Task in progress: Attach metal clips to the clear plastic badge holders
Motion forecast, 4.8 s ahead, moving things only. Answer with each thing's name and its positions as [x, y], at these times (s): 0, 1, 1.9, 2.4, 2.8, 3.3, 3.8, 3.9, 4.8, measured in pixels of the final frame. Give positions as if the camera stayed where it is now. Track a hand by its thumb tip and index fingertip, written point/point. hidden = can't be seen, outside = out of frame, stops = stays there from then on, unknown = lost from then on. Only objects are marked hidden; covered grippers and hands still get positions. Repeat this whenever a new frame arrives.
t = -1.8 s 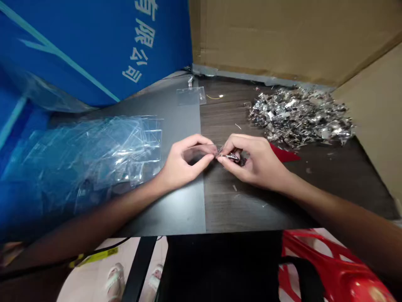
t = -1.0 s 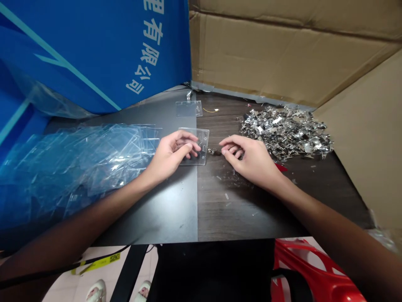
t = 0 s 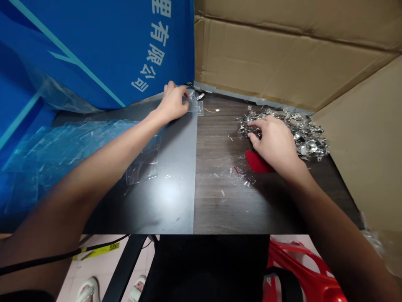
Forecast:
clear plastic badge holder: [142, 163] [143, 162] [143, 155] [148, 134] [179, 144] [200, 160] [208, 162] [206, 164] [202, 153]
metal badge clip: hidden hidden [267, 126] [271, 120] [262, 123] [227, 165] hidden hidden hidden
left hand: [189, 108]/[189, 100] [150, 128]/[147, 125] [154, 131]/[157, 118] [156, 123]/[167, 114] [182, 147]/[195, 138] [194, 157]/[201, 161] [207, 181]/[204, 174] [208, 177]/[201, 172] [203, 169]/[200, 137]
right hand: [252, 134]/[246, 128] [256, 132]/[253, 129] [261, 121]/[253, 115] [269, 116]/[262, 113] [256, 117]/[251, 117] [209, 169]/[211, 169] [217, 161]/[216, 168] [215, 164]/[214, 172] [208, 163]/[213, 163]

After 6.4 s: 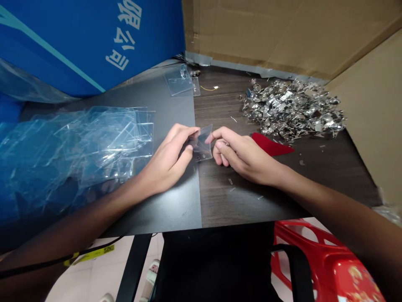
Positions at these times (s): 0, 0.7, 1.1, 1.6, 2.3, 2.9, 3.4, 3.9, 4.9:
clear plastic badge holder: [200, 143] [195, 147] [195, 152] [201, 147] [200, 147] [204, 143] [198, 144] [197, 146] [190, 153]
metal badge clip: [224, 143] [215, 150] [216, 150] [215, 155] [213, 158] [213, 153] [221, 154] [224, 153] [214, 155]
left hand: [192, 146]/[201, 133] [192, 147]/[199, 142] [195, 151]/[192, 143] [206, 157]/[186, 143] [206, 154]/[190, 141] [207, 152]/[197, 140] [201, 149]/[185, 141] [200, 146]/[181, 150] [207, 155]/[202, 155]
right hand: [215, 145]/[207, 147] [216, 147]/[209, 150] [214, 151]/[207, 153] [212, 162]/[211, 167] [211, 162]/[210, 168] [207, 160]/[209, 161] [209, 162]/[208, 160] [212, 157]/[211, 159] [208, 166]/[205, 159]

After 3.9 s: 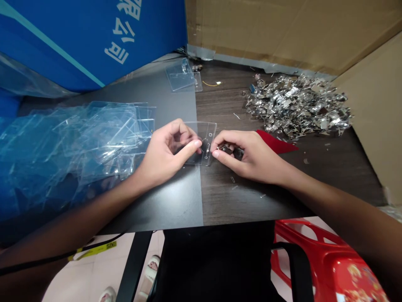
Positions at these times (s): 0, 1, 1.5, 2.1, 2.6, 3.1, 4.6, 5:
clear plastic badge holder: [199, 143] [192, 150] [191, 151] [192, 144] [187, 127] [170, 73] [171, 78] [171, 78]
clear plastic badge holder: hidden hidden hidden hidden hidden [129, 153] [112, 80] [214, 125]
metal badge clip: [226, 150] [216, 152] [217, 154] [218, 147] [216, 130] [183, 63] [189, 71] [189, 71]
left hand: [202, 143]/[183, 147] [210, 153]/[204, 152] [213, 155]/[206, 157] [208, 150]/[208, 149] [189, 122]/[184, 124] [166, 79]/[152, 55] [117, 91]/[112, 65] [215, 127]/[202, 130]
right hand: [215, 154]/[213, 157] [210, 163]/[207, 156] [212, 159]/[211, 162] [215, 153]/[216, 158] [221, 136]/[217, 128] [227, 129]/[223, 125] [275, 97]/[268, 83] [270, 87]/[260, 86]

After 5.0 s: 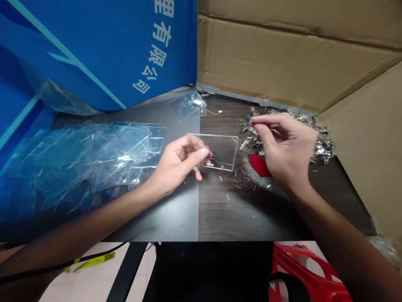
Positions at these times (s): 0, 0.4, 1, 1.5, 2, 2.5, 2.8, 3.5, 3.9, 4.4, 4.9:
clear plastic badge holder: [214, 152] [208, 157] [206, 150] [203, 164] [208, 156] [201, 155] [199, 160] [200, 164] stops
metal badge clip: [264, 128] [238, 157] [225, 168] [225, 166] [222, 173] [227, 176] [224, 177] [229, 176] [217, 167] [215, 170] [214, 169]
left hand: [214, 153]/[204, 153] [215, 169]/[202, 151] [211, 165]/[198, 149] [208, 164]/[202, 138] [205, 167]/[208, 146] [196, 161]/[205, 135] [198, 157]/[204, 147] [204, 167]/[195, 155] [205, 164]/[195, 154] [207, 165]/[193, 156] [210, 167]/[192, 156]
right hand: [259, 125]/[251, 123] [226, 148]/[229, 151] [208, 174]/[207, 171] [211, 171]/[216, 178] [209, 177]/[205, 173] [210, 177]/[210, 160] [210, 177]/[211, 163] [213, 166]/[208, 163] [210, 169]/[213, 169] [210, 172]/[213, 174] [207, 177]/[214, 175]

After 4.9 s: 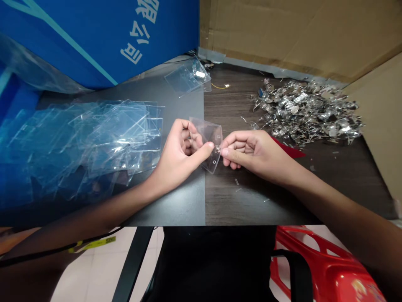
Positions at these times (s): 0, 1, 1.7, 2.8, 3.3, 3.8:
metal badge clip: [222, 150] [238, 153] [242, 145] [240, 148] [241, 144] [243, 143]
left hand: [216, 148]/[195, 136] [213, 150]/[192, 136] [217, 141]/[200, 139] [213, 136]/[198, 135] [213, 139]/[200, 138] [219, 145]/[202, 143]
right hand: [214, 159]/[221, 157] [225, 153]/[229, 157] [229, 141]/[234, 148] [227, 146]/[231, 150] [228, 143]/[232, 148] [227, 140]/[231, 146]

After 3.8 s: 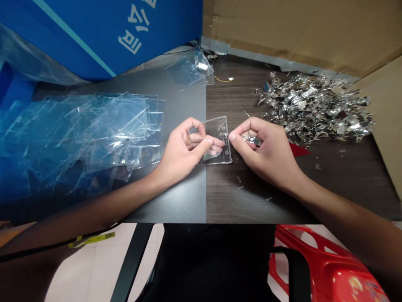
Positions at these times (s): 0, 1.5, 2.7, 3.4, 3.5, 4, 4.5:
clear plastic badge holder: [211, 141] [207, 141] [205, 141] [210, 143] [206, 142] [201, 142] [193, 137]
metal badge clip: [246, 139] [239, 148] [235, 141] [227, 145] [227, 143] [232, 141] [226, 142]
left hand: [221, 141]/[203, 139] [222, 151]/[204, 130] [225, 144]/[206, 129] [223, 147]/[207, 137] [222, 146]/[206, 141] [223, 147]/[214, 136] [222, 143]/[212, 140]
right hand: [229, 136]/[233, 142] [221, 152]/[225, 156] [224, 143]/[228, 148] [224, 147]/[218, 153] [225, 150]/[215, 148] [228, 150]/[213, 136] [224, 152]/[220, 144]

